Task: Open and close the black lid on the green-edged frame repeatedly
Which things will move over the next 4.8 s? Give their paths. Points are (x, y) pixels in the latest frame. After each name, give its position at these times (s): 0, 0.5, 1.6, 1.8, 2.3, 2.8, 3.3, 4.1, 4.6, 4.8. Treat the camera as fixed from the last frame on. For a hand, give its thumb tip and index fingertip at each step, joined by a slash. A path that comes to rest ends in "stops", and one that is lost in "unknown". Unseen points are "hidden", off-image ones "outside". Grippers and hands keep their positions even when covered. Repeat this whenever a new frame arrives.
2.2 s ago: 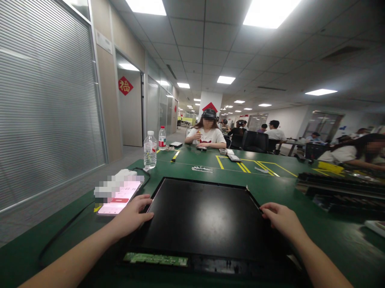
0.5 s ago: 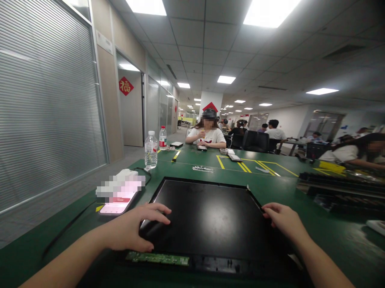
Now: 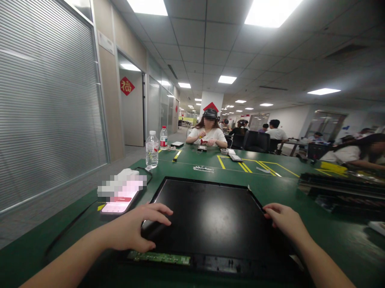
left hand: (150, 245)/(170, 226) (150, 246)/(168, 228) (149, 209)/(158, 203) (148, 209)/(159, 203) (147, 210)/(159, 204) (146, 209)/(155, 201) (147, 209)/(159, 196) (156, 197)/(156, 188) stops

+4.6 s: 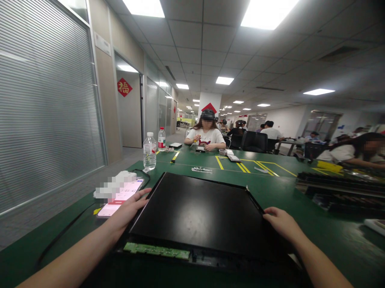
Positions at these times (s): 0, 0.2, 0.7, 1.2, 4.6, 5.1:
black flat panel lid: (206, 210) (206, 210) (206, 210) (207, 212) (308, 198) (304, 200)
left hand: (154, 200)/(151, 189) (154, 201)/(151, 189) (153, 203)/(158, 196) (159, 205)/(160, 200) (159, 215)/(163, 204) (159, 217)/(163, 207)
right hand: (266, 214)/(264, 214) (266, 214)/(263, 214) (267, 214)/(263, 214) (268, 214)/(264, 213) (311, 205)/(319, 205) unknown

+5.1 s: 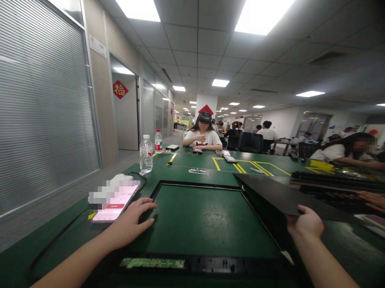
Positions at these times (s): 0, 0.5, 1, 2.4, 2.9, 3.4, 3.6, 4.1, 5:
black flat panel lid: (291, 197) (289, 198) (287, 199) (268, 187) (215, 192) (203, 198) (196, 198) (195, 201) (196, 201)
left hand: (153, 218)/(158, 208) (153, 219)/(158, 209) (153, 220)/(158, 209) (151, 215)/(157, 205) (144, 193)/(153, 188) (137, 191)/(145, 187) (135, 189)/(142, 182) (137, 189)/(146, 180) (145, 193)/(149, 185)

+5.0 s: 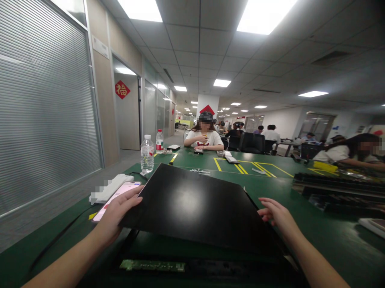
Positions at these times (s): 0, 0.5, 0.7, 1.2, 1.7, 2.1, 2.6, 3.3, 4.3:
black flat panel lid: (197, 205) (198, 206) (199, 207) (200, 210) (202, 211) (202, 211) (202, 211) (202, 212) (202, 214)
left hand: (144, 196)/(149, 187) (146, 198)/(148, 189) (147, 199)/(150, 188) (151, 201)/(151, 194) (153, 204)/(152, 197) (153, 204)/(154, 197) (153, 204)/(156, 196) stops
right hand: (263, 202)/(259, 200) (262, 202)/(259, 203) (264, 202)/(260, 203) (265, 202)/(262, 204) (263, 205)/(261, 208) (262, 207)/(260, 209) (261, 208)/(259, 211) (262, 211)/(260, 215) (263, 211)/(260, 215)

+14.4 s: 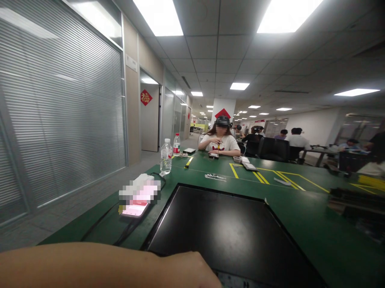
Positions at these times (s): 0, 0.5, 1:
left hand: outside outside (191, 212)/(198, 208)

